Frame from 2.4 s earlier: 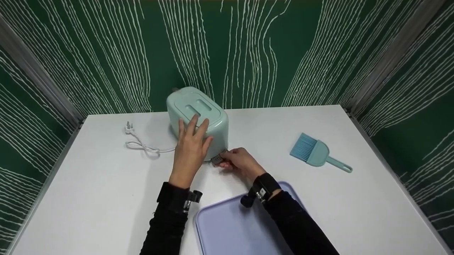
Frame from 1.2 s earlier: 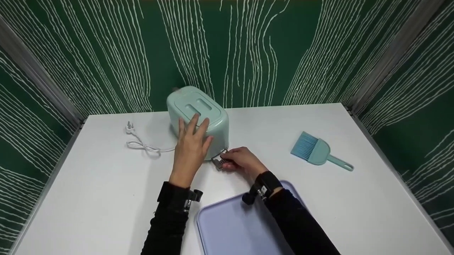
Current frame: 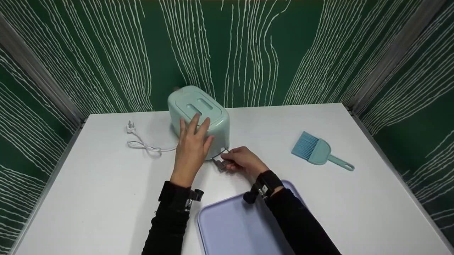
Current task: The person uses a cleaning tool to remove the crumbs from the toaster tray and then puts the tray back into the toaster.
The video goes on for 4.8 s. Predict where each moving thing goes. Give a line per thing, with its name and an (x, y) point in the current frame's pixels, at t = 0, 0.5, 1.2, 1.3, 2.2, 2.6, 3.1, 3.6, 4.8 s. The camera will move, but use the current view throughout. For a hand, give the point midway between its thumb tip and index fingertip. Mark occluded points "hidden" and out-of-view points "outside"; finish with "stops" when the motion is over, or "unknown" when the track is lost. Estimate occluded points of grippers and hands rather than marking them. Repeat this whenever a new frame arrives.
metal toaster crumb tray: (220, 159) (222, 160) (224, 161) (224, 161) (227, 163) (229, 164) (231, 165) (233, 167) (236, 170)
right hand: (232, 157) (235, 159) (238, 162) (238, 162) (244, 166) (248, 168) (251, 171) (254, 175) (259, 179)

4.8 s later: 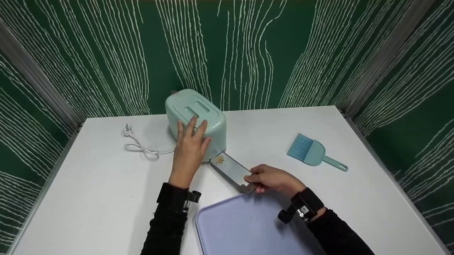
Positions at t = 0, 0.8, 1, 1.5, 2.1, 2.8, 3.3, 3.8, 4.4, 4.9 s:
metal toaster crumb tray: (233, 171) (242, 168) (244, 168) (248, 165) (253, 156) (257, 149) (257, 147) (252, 148) stops
left hand: (218, 129) (218, 129) (218, 129) (218, 129) (219, 128) (248, 147) (270, 158) (270, 154) (266, 154) (266, 154)
right hand: (255, 180) (266, 178) (268, 178) (271, 176) (272, 169) (274, 163) (273, 160) (266, 162) (264, 160) (267, 156)

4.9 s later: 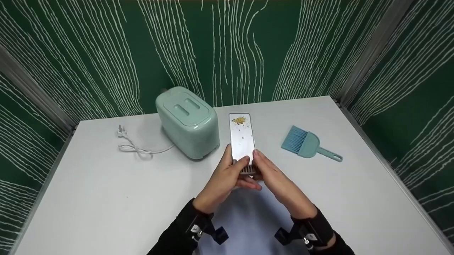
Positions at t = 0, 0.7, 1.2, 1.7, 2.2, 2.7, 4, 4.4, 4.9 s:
metal toaster crumb tray: (242, 142) (244, 143) (245, 144) (246, 145) (246, 145) hidden (250, 153) (250, 156) (246, 165)
small teal hand brush: (308, 144) (308, 144) (308, 144) (308, 144) (307, 144) (310, 147) (317, 139) (319, 131) (318, 128)
right hand: (258, 151) (321, 129) (340, 137) (336, 153) (334, 156) (336, 158) (338, 152) (343, 145) (343, 141)

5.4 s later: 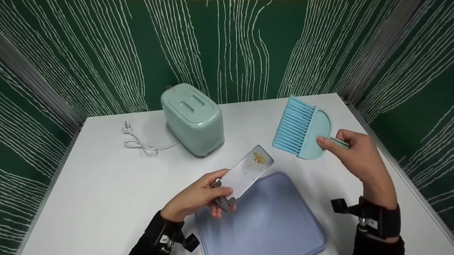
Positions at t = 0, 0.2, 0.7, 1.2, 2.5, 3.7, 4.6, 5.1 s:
metal toaster crumb tray: (244, 175) (240, 179) (235, 190) (234, 200) (232, 208) (228, 200) stops
small teal hand brush: (312, 132) (302, 137) (272, 152) (250, 168) (248, 179) (258, 179) (272, 176) (276, 176)
left hand: (246, 183) (241, 187) (235, 196) (237, 195) (238, 202) (234, 205) (233, 203) (230, 207)
right hand: (338, 145) (329, 147) (301, 158) (280, 170) (279, 183) (289, 182) (303, 179) (305, 180)

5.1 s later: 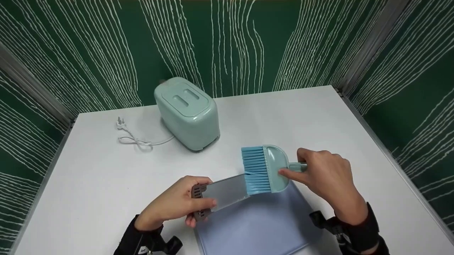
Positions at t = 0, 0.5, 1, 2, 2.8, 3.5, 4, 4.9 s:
metal toaster crumb tray: (227, 192) (226, 194) (223, 192) (209, 198) (218, 195) (222, 193) stops
small teal hand brush: (272, 169) (272, 171) (281, 166) (242, 179) (251, 180) (263, 178) (270, 177) (273, 156)
right hand: (301, 171) (301, 173) (312, 169) (274, 179) (286, 178) (297, 177) (302, 177) (306, 161)

